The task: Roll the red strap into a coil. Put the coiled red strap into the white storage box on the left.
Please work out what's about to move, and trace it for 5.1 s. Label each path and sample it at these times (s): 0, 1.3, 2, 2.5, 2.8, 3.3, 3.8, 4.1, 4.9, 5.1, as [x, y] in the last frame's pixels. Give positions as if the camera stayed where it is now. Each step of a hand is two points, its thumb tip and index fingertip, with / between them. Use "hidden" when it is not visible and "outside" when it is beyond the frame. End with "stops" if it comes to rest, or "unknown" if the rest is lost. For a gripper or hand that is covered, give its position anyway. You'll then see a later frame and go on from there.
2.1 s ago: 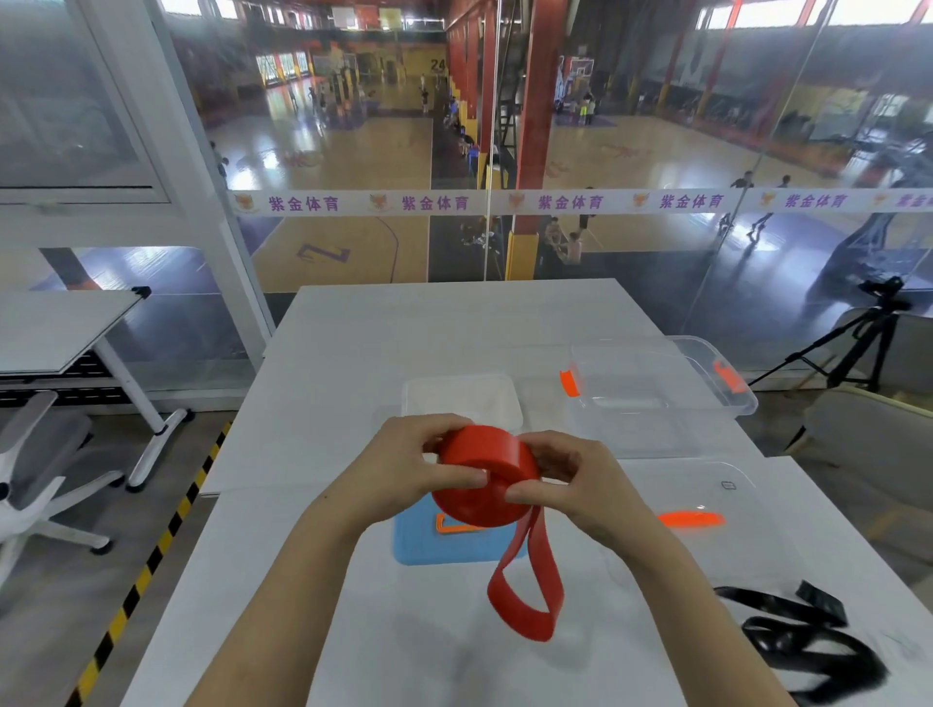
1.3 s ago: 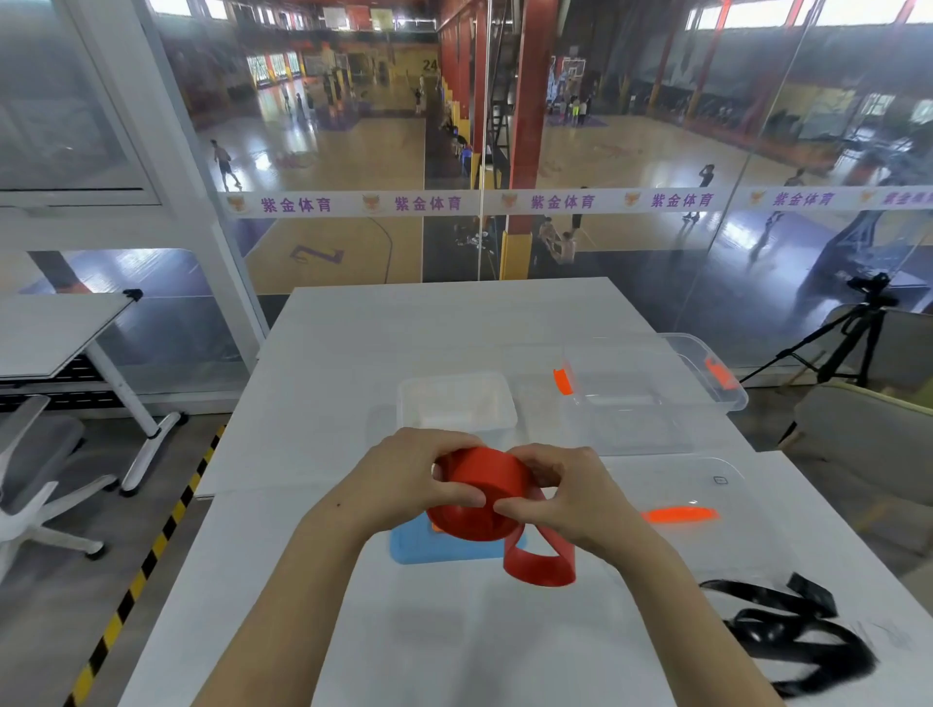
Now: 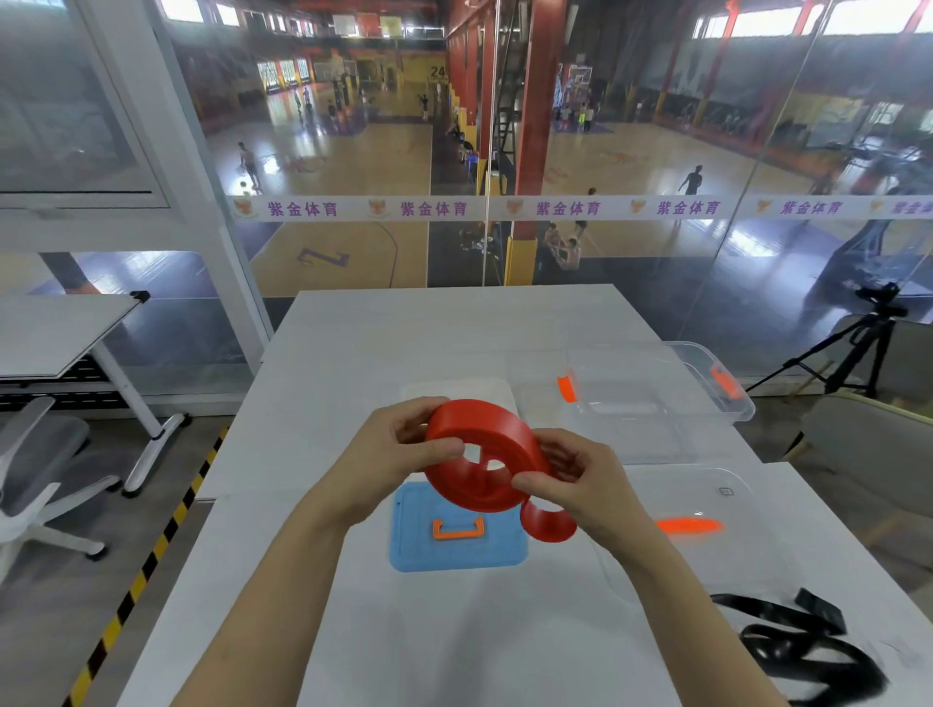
red strap: [485, 458] [471, 463] [444, 487] [453, 440] [454, 416] [443, 419] [438, 434] [434, 445] [435, 443] [437, 435]
left hand: [460, 444]/[467, 411] [424, 434]/[440, 424] [382, 448]/[407, 441] [409, 404]/[426, 397] [414, 389]/[424, 378] [410, 399]/[399, 386] [399, 434]/[402, 398] [398, 437]/[402, 399] [414, 419]/[403, 397] [416, 417]/[407, 397]
right hand: [513, 481]/[515, 442] [519, 438]/[481, 428] [464, 469]/[441, 468] [461, 423]/[450, 410] [461, 399]/[452, 381] [452, 406]/[441, 396] [451, 424]/[436, 421] [447, 437]/[435, 436] [450, 433]/[446, 432] [454, 418]/[451, 417]

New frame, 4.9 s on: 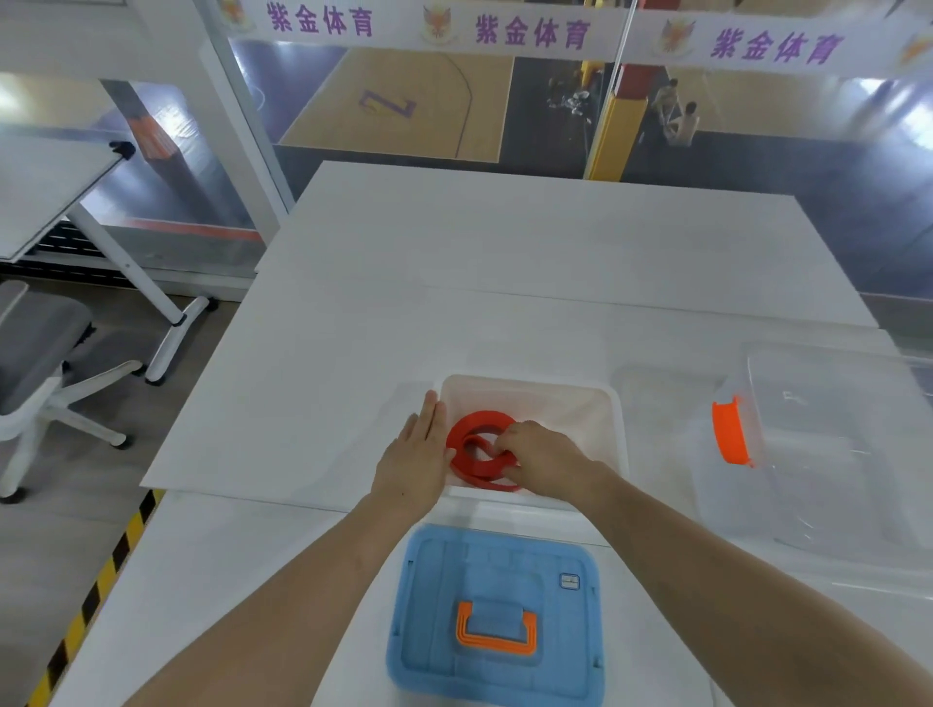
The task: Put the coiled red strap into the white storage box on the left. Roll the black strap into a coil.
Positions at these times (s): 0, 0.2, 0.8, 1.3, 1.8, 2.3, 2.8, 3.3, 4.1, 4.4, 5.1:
red strap: [481, 448] [485, 446] [488, 430] stops
left hand: [449, 443]/[436, 397] [452, 451]/[442, 406] outside/[539, 688] outside outside outside outside outside unknown
right hand: [507, 469]/[500, 459] [518, 460]/[512, 449] outside outside outside outside outside outside unknown

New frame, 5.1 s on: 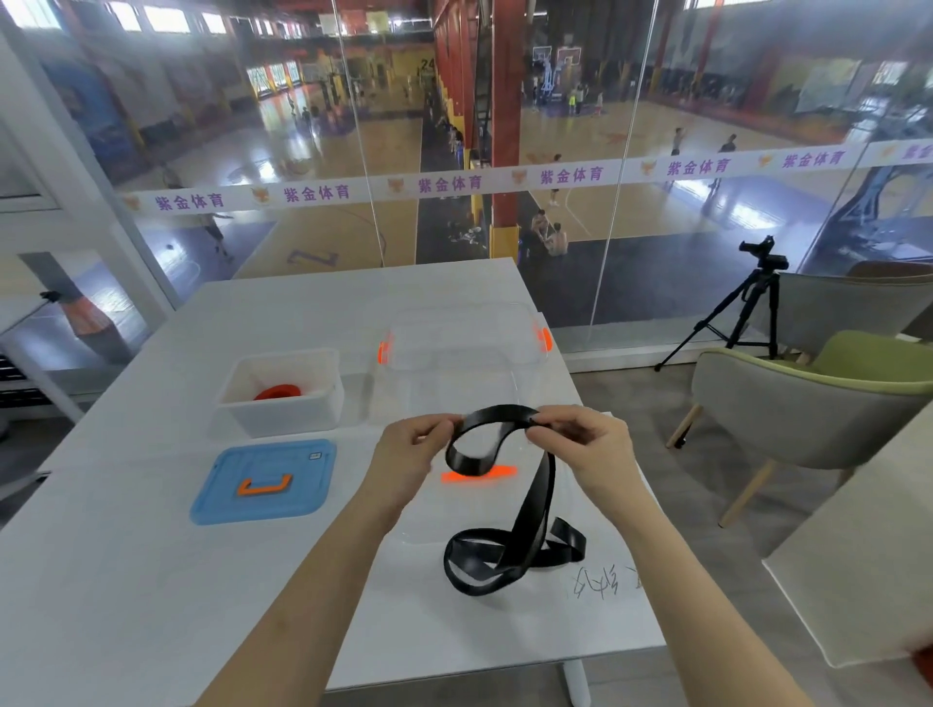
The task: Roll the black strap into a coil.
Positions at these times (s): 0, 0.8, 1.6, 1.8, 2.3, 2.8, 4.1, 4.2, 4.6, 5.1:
black strap: [513, 507] [502, 509] [496, 495] [496, 485] [505, 470] [500, 490] [509, 483] [509, 483] [510, 461] [508, 458]
left hand: [448, 423]/[466, 417] [494, 458]/[504, 434] [476, 422]/[496, 416] [468, 402]/[491, 394] [460, 428]/[468, 398] [494, 457]/[505, 440] [483, 449]/[491, 413] [490, 456]/[499, 422] [471, 427]/[491, 415] [468, 427]/[489, 414]
right hand: [531, 434]/[535, 421] [508, 436]/[508, 426] [503, 461]/[511, 435] [504, 464]/[515, 440] [520, 446]/[525, 425] [505, 458]/[514, 441] [517, 460]/[521, 437] [516, 461]/[516, 439] [523, 449]/[527, 421] [520, 453]/[532, 428]

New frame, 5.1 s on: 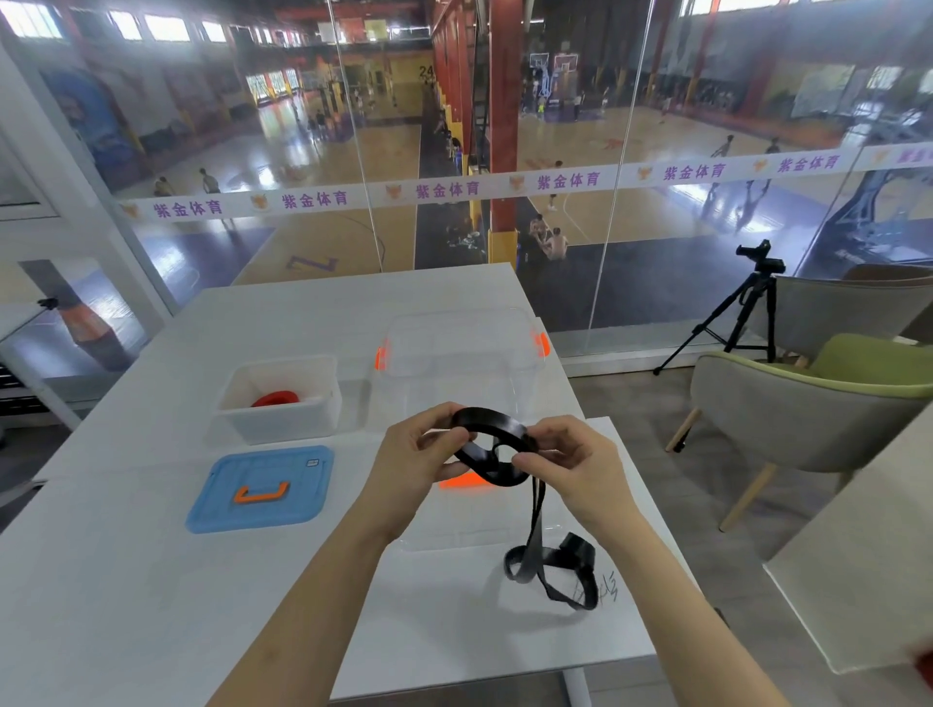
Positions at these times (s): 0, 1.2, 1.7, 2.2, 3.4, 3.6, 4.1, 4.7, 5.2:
black strap: [503, 466] [508, 460] [506, 477] [509, 452] [511, 458] [508, 468] [508, 460] [517, 448] [518, 446]
left hand: [464, 435]/[484, 422] [481, 433]/[491, 413] [493, 452]/[504, 437] [472, 426]/[482, 410] [487, 446]/[492, 425] [505, 457]/[501, 435] [487, 438]/[484, 394] [481, 433]/[487, 410] [488, 429]/[490, 413]
right hand: [516, 460]/[528, 436] [523, 460]/[535, 432] [516, 465]/[523, 444] [531, 455]/[543, 422] [530, 446]/[544, 420] [524, 451]/[533, 426] [526, 452]/[533, 425] [538, 444]/[546, 403] [537, 452]/[536, 414]

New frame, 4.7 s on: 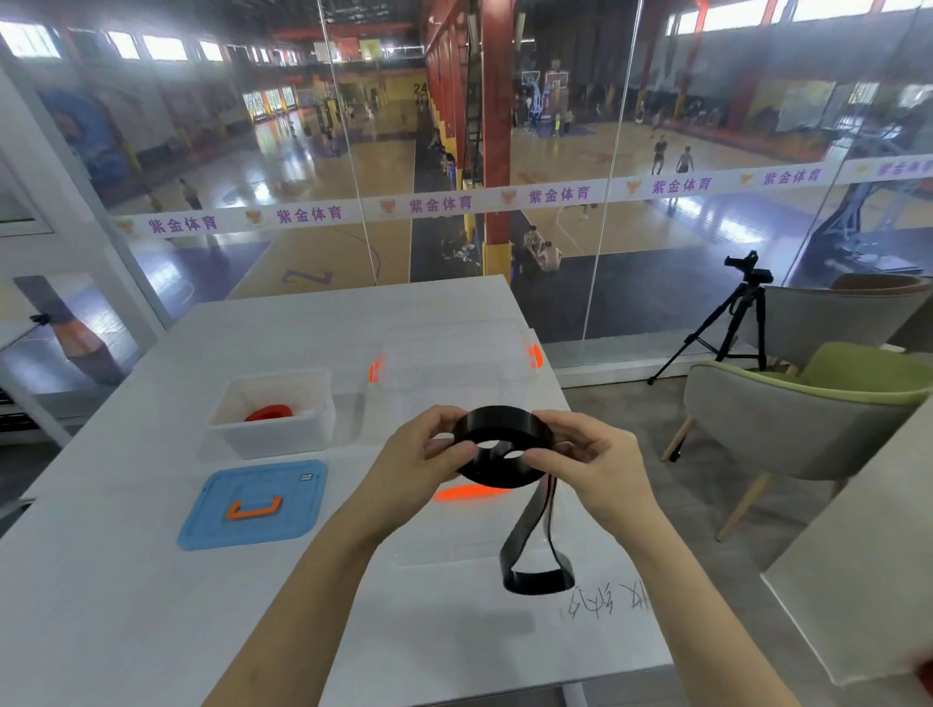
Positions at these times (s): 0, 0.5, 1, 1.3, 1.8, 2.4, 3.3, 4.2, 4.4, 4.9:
black strap: [507, 459] [508, 457] [507, 473] [506, 468] [507, 462] [482, 461] [390, 385] [353, 420] [347, 425] [355, 401]
left hand: [471, 445]/[478, 422] [478, 441]/[480, 424] [486, 453]/[497, 437] [475, 457]/[486, 427] [475, 446]/[489, 422] [445, 449]/[463, 430] [358, 381]/[371, 374] [335, 406]/[341, 402] [329, 412]/[335, 409] [328, 384]/[340, 386]
right hand: [528, 455]/[535, 414] [527, 463]/[525, 425] [519, 474]/[515, 439] [522, 470]/[519, 441] [523, 463]/[521, 430] [505, 460]/[500, 427] [420, 390]/[425, 372] [396, 401]/[387, 383] [388, 399]/[387, 386] [397, 389]/[393, 373]

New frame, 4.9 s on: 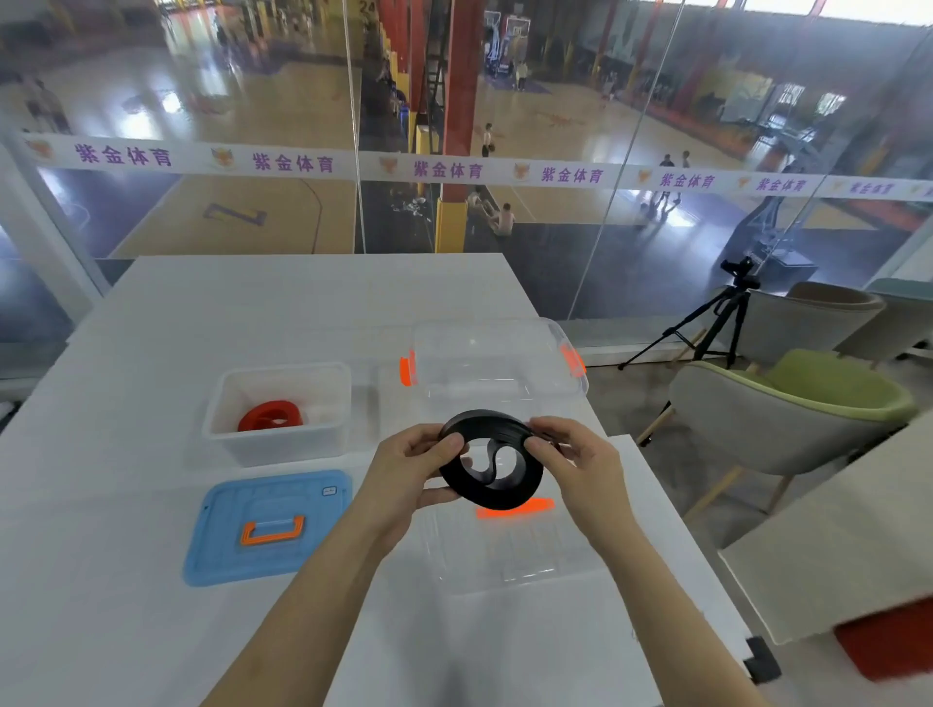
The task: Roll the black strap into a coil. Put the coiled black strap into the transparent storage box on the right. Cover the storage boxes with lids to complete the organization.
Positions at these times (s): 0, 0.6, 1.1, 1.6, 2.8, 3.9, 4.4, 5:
black strap: [491, 459] [485, 349] [462, 343] [448, 384] stops
left hand: [456, 438]/[462, 435] [459, 343]/[462, 346] [416, 346]/[412, 335] [411, 374]/[406, 336] [413, 373]/[408, 335] [474, 494]/[466, 462] [462, 528]/[442, 498] [472, 555]/[440, 511]
right hand: [534, 443]/[532, 425] [503, 353]/[507, 339] [475, 339]/[478, 343] [463, 378]/[463, 379] [453, 382]/[458, 380] [546, 481]/[542, 472] [583, 511]/[585, 490] [581, 523]/[595, 507]

